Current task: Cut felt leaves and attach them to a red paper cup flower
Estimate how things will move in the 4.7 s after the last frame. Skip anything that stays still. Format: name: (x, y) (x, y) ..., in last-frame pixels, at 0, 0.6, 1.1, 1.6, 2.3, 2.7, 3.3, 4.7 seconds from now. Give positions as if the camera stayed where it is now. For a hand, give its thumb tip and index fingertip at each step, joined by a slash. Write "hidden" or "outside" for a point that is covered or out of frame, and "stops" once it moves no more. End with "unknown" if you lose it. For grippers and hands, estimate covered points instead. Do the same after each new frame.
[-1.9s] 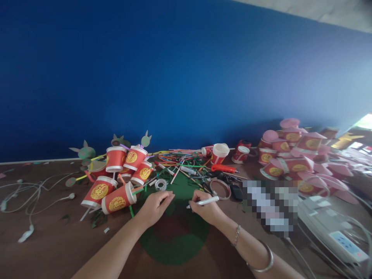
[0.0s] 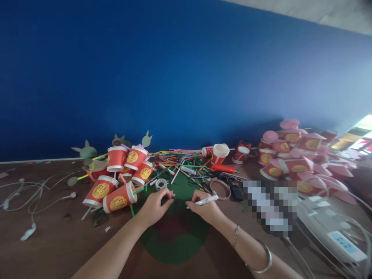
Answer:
right hand: (188, 203)/(195, 206) (197, 199)/(205, 203) stops

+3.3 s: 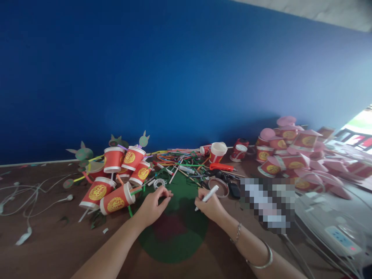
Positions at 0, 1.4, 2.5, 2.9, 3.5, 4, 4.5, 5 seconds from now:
white marker pen: (207, 198) (206, 198) (209, 197) (211, 186) (187, 193) (186, 197) stops
left hand: (169, 198)/(168, 199) (157, 183)/(160, 194) (155, 182)/(158, 193) (158, 183)/(159, 186) (152, 179)/(159, 196) (158, 182)/(159, 187) (153, 179)/(154, 191) (155, 180)/(157, 190)
right hand: (197, 200)/(204, 202) (195, 199)/(201, 203) (195, 200)/(202, 202) (196, 185)/(203, 192) (175, 193)/(180, 197) (173, 196)/(180, 200) stops

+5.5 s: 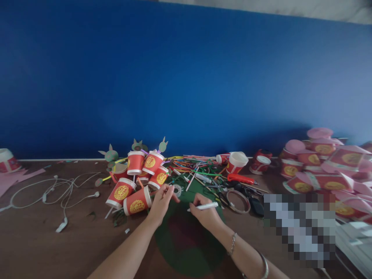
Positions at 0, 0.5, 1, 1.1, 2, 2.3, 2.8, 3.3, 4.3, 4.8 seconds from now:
white marker pen: (203, 207) (204, 206) (202, 207) (202, 207) (207, 203) (206, 204) (206, 204) (206, 203) (206, 203) (210, 199)
left hand: (173, 187)/(174, 195) (174, 187)/(172, 195) (175, 188)/(171, 192) (175, 188)/(172, 192) (171, 185)/(172, 203) (169, 185)/(175, 198) (170, 186)/(171, 193) (171, 187)/(172, 192) (172, 187)/(172, 192) (171, 187)/(172, 195)
right hand: (192, 205)/(197, 209) (193, 206)/(198, 210) (192, 207)/(197, 211) (191, 207)/(196, 211) (196, 201)/(201, 206) (194, 202)/(200, 207) (195, 202)/(200, 207) (196, 202)/(201, 207) (197, 204)/(202, 208) (196, 194)/(202, 203)

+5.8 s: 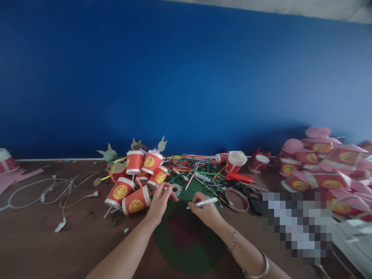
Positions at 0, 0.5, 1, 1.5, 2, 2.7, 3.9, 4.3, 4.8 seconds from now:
left hand: (172, 186)/(172, 188) (171, 185)/(172, 190) (169, 184)/(171, 196) (171, 186)/(171, 191) (171, 187)/(171, 190) (171, 184)/(174, 199) (171, 184)/(171, 198) (170, 185)/(172, 194) (172, 187)/(172, 190)
right hand: (190, 204)/(195, 207) (189, 202)/(194, 206) (188, 203)/(193, 206) (187, 204)/(193, 207) (191, 199)/(195, 204) (194, 200)/(199, 205) stops

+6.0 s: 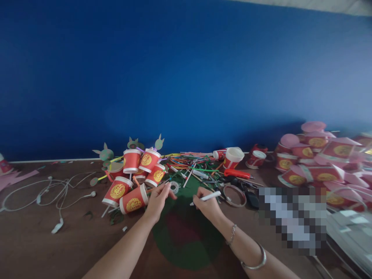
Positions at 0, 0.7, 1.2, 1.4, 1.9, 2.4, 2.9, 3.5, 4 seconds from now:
left hand: (170, 183)/(173, 198) (169, 184)/(172, 194) (169, 184)/(170, 191) (169, 184)/(171, 192) (169, 183)/(167, 196) (169, 183)/(166, 200) (168, 184)/(170, 192) (172, 184)/(173, 186) (172, 186)/(172, 187)

